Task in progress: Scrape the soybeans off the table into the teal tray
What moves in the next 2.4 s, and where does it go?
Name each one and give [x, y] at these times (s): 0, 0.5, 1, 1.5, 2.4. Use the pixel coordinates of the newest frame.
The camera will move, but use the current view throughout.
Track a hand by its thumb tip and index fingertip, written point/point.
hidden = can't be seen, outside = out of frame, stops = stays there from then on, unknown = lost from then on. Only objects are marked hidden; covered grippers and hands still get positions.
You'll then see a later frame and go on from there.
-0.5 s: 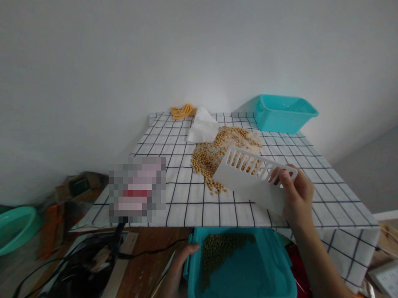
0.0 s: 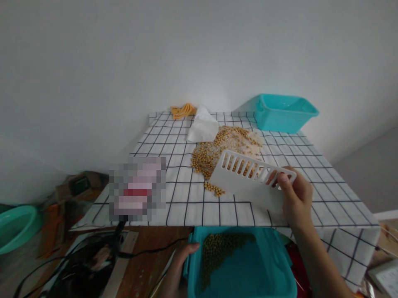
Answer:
white slotted plastic scraper: [251, 180] [247, 180] [244, 181] [241, 188] [243, 207]
teal tray containing soybeans: hidden [239, 264] [232, 263] [226, 264] [226, 264]
small bunch of soybeans: [215, 190] [214, 191] [214, 191] [213, 204] [221, 224]
right hand: [279, 175]/[271, 185] [274, 175]/[267, 185] [268, 179]/[263, 185] [268, 183]/[262, 193] [272, 194]/[264, 204]

